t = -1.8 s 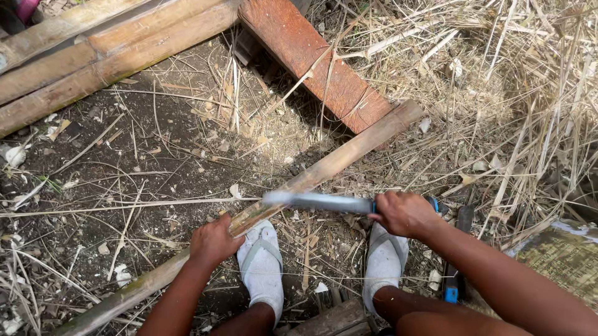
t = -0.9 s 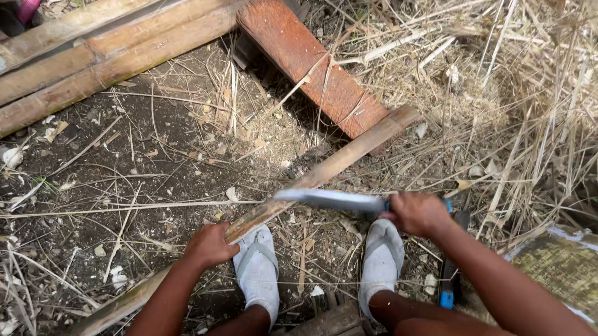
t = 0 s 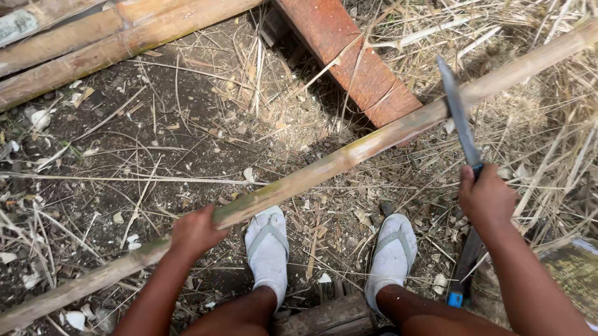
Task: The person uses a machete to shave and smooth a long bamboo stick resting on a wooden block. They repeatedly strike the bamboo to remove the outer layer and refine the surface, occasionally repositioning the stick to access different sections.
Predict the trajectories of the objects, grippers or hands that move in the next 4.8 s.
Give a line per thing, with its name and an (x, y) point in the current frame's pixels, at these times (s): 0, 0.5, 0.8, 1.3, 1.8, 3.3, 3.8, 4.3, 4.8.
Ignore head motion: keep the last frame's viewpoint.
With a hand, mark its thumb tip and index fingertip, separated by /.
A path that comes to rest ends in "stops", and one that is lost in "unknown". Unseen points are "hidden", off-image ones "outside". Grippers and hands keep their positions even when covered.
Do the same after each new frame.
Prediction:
long bamboo stick: (285, 188) (332, 156) (338, 154) (339, 155) (337, 162) (308, 173) (323, 168) (336, 158) (371, 153)
machete with blue and black handle: (464, 133) (331, 191) (400, 127) (366, 164) (440, 121) (425, 115) (553, 111) (467, 130) (444, 130)
left hand: (224, 232)/(213, 215) (261, 203)/(246, 196) (257, 206)/(238, 195) (266, 206)/(249, 189) (242, 217)/(229, 211) (235, 227)/(230, 216) (224, 231)/(216, 219) (211, 244)/(195, 226) (243, 221)/(233, 207)
right hand: (462, 168)/(479, 174) (361, 207)/(374, 194) (414, 160)/(429, 166) (398, 174)/(414, 168) (453, 162)/(472, 168) (441, 155)/(455, 163) (525, 157)/(548, 164) (474, 170)/(493, 155) (448, 162)/(443, 171)

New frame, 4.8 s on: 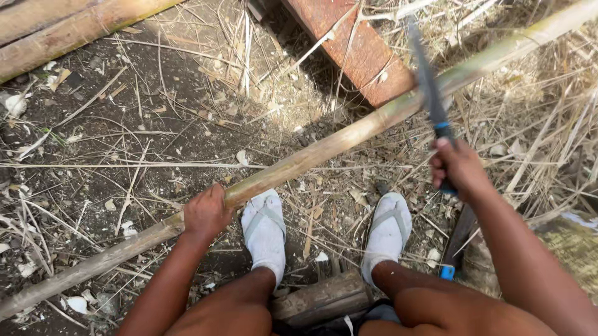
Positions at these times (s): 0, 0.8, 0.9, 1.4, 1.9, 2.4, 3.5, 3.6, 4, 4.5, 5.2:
long bamboo stick: (360, 132) (365, 123) (364, 124) (362, 120) (362, 112) (363, 113) (337, 119) (341, 115) (360, 109) (367, 111) (366, 113)
machete with blue and black handle: (435, 105) (400, 118) (401, 118) (345, 158) (399, 116) (429, 108) (409, 101) (374, 118) (395, 111) (452, 99) (390, 124)
left hand: (231, 207)/(220, 193) (240, 203)/(232, 197) (240, 204)/(230, 196) (242, 206)/(232, 198) (230, 213)/(225, 204) (235, 215)/(228, 207) (250, 198)/(236, 174) (253, 195)/(238, 166) (214, 214)/(201, 205) (206, 216)/(194, 211) (210, 208)/(200, 202)
right hand: (438, 138)/(433, 147) (410, 163)/(413, 164) (408, 162)/(412, 168) (371, 195)/(379, 197) (409, 161)/(414, 168) (428, 152)/(426, 156) (415, 140)/(413, 151) (399, 156)/(396, 164) (413, 147)/(416, 157) (438, 135)/(438, 145) (404, 158)/(410, 172)

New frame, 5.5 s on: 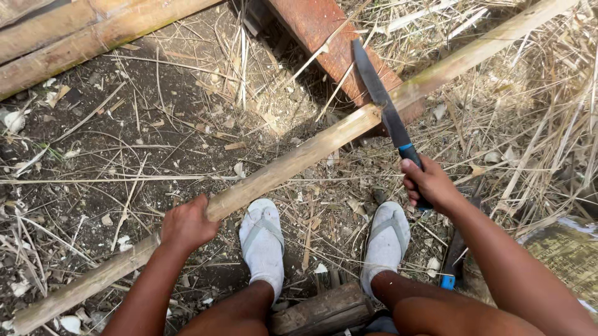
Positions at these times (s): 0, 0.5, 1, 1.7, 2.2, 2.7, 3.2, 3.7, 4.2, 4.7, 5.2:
long bamboo stick: (364, 118) (365, 117) (356, 130) (362, 119) (361, 117) (358, 116) (355, 115) (336, 126) (325, 145) (323, 147) (333, 140)
machete with blue and black handle: (393, 121) (454, 107) (379, 139) (343, 157) (402, 128) (440, 105) (402, 123) (413, 130) (350, 152) (351, 158) (392, 136)
left hand: (209, 225)/(203, 216) (207, 231)/(200, 219) (219, 222)/(214, 213) (223, 214)/(213, 206) (196, 237)/(193, 224) (185, 240)/(183, 226) (222, 214)/(211, 200) (221, 213)/(204, 199) (212, 218)/(204, 215) (222, 220)/(216, 210) (218, 225)/(219, 215)
right hand: (406, 167)/(409, 174) (427, 145)/(427, 157) (391, 172)/(396, 181) (368, 192)/(373, 200) (416, 164)/(419, 174) (422, 150)/(422, 162) (407, 166)/(409, 175) (422, 166)/(420, 176) (373, 185)/(378, 197) (370, 184)/(378, 197) (388, 177)/(390, 188)

